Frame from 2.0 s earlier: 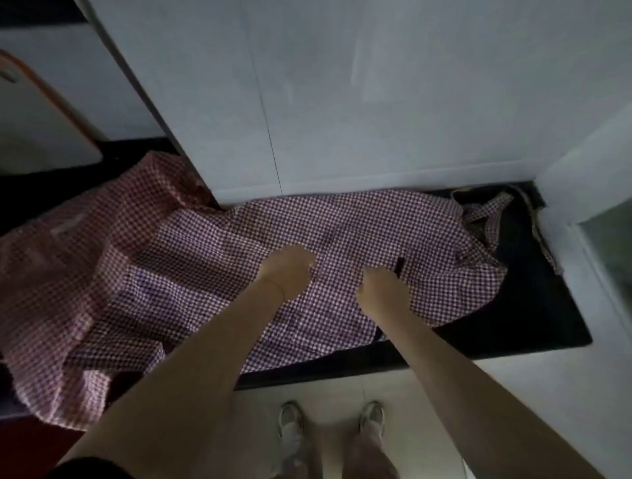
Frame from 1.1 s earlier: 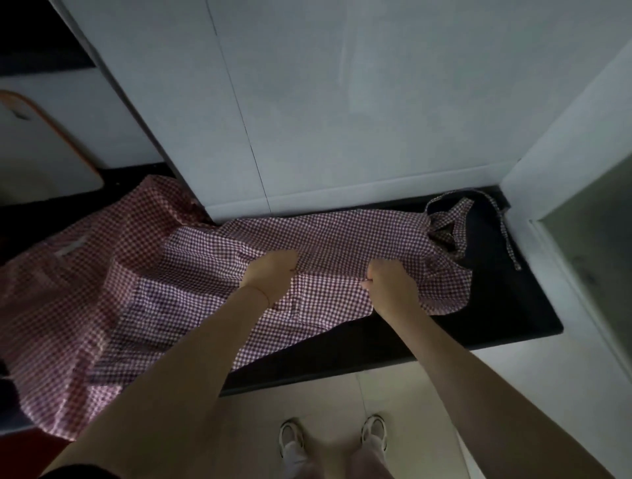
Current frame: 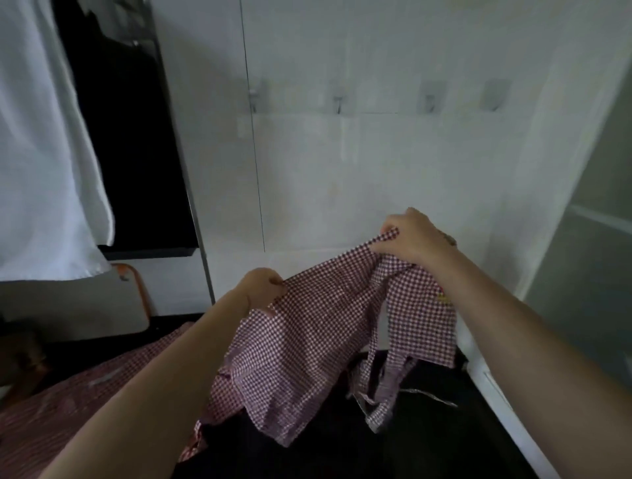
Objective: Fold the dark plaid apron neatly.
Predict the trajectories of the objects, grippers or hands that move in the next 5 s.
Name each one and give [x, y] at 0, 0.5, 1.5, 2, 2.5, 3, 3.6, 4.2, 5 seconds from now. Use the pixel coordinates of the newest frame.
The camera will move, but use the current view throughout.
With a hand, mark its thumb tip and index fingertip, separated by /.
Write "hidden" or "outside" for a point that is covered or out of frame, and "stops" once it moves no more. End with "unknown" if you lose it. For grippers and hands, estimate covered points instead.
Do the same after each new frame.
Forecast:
dark plaid apron: [336, 311] [333, 354] [342, 316] [343, 377] [333, 379] [346, 436] [371, 414] [350, 410] [337, 406]
left hand: [287, 289]/[285, 295] [328, 272]/[325, 276] [271, 266]/[269, 267] [267, 306]/[263, 312] [257, 403]/[256, 396] outside/[278, 444] [242, 410]/[245, 396] [250, 387]/[247, 383] [238, 376]/[240, 379]
right hand: [374, 242]/[383, 237] [336, 287]/[334, 272] [386, 266]/[389, 270] [400, 301]/[411, 300] [407, 399]/[409, 405] [381, 467]/[372, 432] [312, 409]/[311, 396] [288, 385]/[291, 389] [251, 384]/[250, 376]

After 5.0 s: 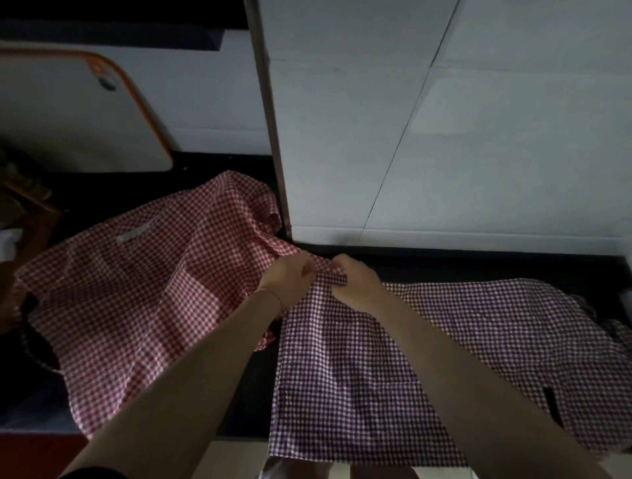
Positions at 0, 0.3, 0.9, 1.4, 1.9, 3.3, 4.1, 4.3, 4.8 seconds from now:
dark plaid apron: [464, 351] [471, 358] [453, 395] [441, 383] [405, 369] [442, 373] [441, 389] [442, 375] [436, 367]
left hand: [311, 272]/[313, 275] [323, 285]/[317, 286] [366, 278]/[341, 293] [363, 272]/[350, 281] [279, 277]/[283, 254] [444, 324]/[435, 324] [460, 345]/[454, 328] [457, 323]/[443, 298] [444, 336]/[437, 282]
right hand: [330, 286]/[326, 272] [324, 280]/[326, 282] [376, 260]/[364, 257] [356, 259]/[357, 255] [377, 290]/[379, 279] [545, 316]/[547, 312] [492, 345]/[488, 335] [495, 311]/[502, 308] [504, 293]/[501, 281]

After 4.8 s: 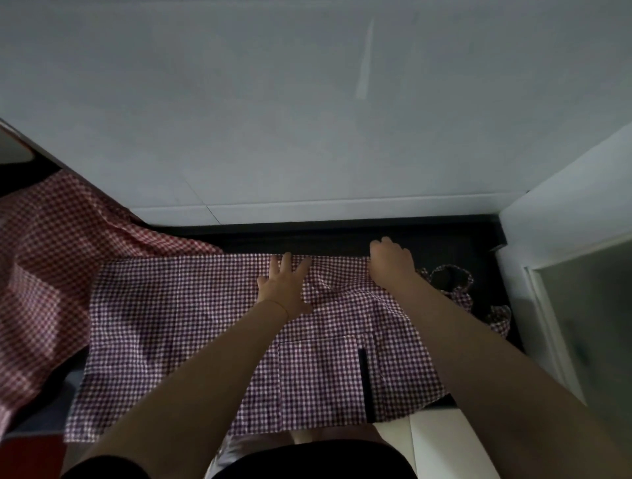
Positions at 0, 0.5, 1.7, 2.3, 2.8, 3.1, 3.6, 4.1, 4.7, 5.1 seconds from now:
dark plaid apron: [301, 341] [267, 337] [223, 331] [221, 325] [235, 324] [243, 338] [260, 344] [276, 336] [265, 337] [270, 336]
left hand: [311, 308]/[307, 255] [278, 292]/[274, 249] [365, 338]/[358, 338] [359, 308]/[348, 286] [350, 281]/[349, 295] [337, 276]/[338, 284] [443, 392]/[439, 390] [375, 363]/[352, 303] [353, 377]/[344, 304] [359, 337]/[333, 291]
right hand: [372, 261]/[374, 249] [354, 240]/[356, 223] [389, 323]/[384, 317] [365, 300]/[373, 288] [395, 329]/[405, 331] [495, 248]/[504, 240] [439, 311]/[455, 313] [508, 350]/[531, 338] [456, 338]/[467, 341] [463, 315]/[468, 290]

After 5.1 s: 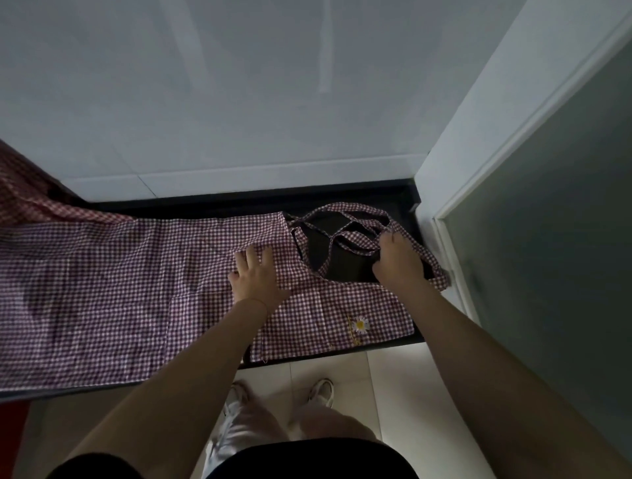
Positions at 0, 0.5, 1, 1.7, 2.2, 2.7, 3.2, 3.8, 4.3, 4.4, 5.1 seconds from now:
dark plaid apron: [202, 291] [200, 288] [197, 285] [188, 279] [234, 295] [234, 292] [178, 289] [181, 280] [172, 283] stops
left hand: [290, 290]/[266, 251] [292, 289]/[267, 232] [295, 293]/[269, 236] [261, 229]/[257, 216] [267, 233]/[264, 220] [269, 218]/[272, 221] [260, 247]/[252, 260] [258, 222]/[263, 229] [273, 239]/[264, 235] [277, 255]/[267, 233] [253, 232]/[255, 236]
right hand: [379, 261]/[384, 240] [357, 244]/[364, 231] [326, 238]/[317, 213] [305, 208]/[300, 203] [339, 179]/[346, 175] [358, 170]/[363, 152] [266, 218]/[262, 214] [274, 223]/[278, 227] [264, 220]/[271, 226] [266, 215]/[271, 225] [279, 191]/[273, 188]

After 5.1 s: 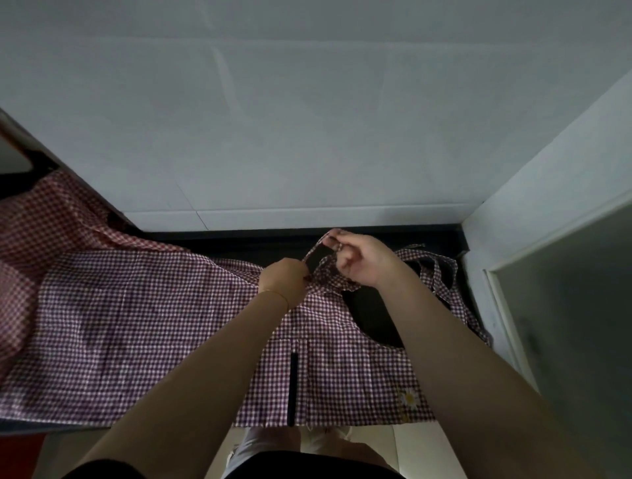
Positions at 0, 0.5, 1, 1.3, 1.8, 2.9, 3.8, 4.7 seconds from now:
dark plaid apron: [227, 321] [288, 336] [234, 327] [239, 323] [242, 319] [248, 338] [241, 294] [249, 322]
left hand: [303, 275]/[304, 277] [313, 253]/[310, 246] [321, 309]/[314, 266] [323, 308]/[320, 262] [331, 304]/[325, 259] [243, 265]/[245, 252] [185, 237]/[185, 236] [219, 383]/[191, 351]
right hand: [335, 238]/[330, 236] [421, 230]/[429, 227] [334, 267]/[341, 270] [380, 245]/[384, 249] [370, 255]/[374, 250] [290, 265]/[297, 257] [324, 236]/[327, 228] [343, 362]/[365, 336]

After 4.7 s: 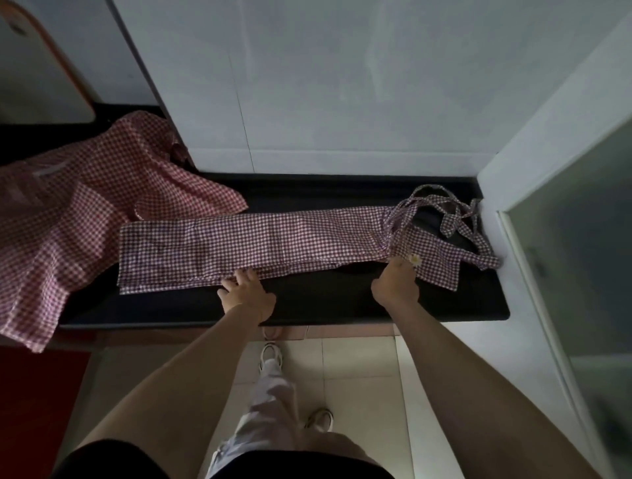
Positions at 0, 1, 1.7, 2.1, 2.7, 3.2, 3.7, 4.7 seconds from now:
dark plaid apron: [296, 244] [315, 250] [318, 254] [305, 252] [294, 250] [301, 255] [304, 255] [306, 257]
left hand: [271, 294]/[246, 268] [307, 298]/[297, 264] [241, 284]/[245, 287] [199, 269]/[203, 275] [182, 275]/[185, 280] [177, 284]/[185, 297] [237, 284]/[233, 242] [361, 278]/[359, 249]
right hand: [377, 280]/[395, 260] [413, 292]/[426, 269] [386, 261]/[384, 263] [300, 271]/[296, 274] [279, 266]/[290, 270] [291, 284]/[301, 286] [242, 272]/[254, 244] [395, 251]/[392, 256]

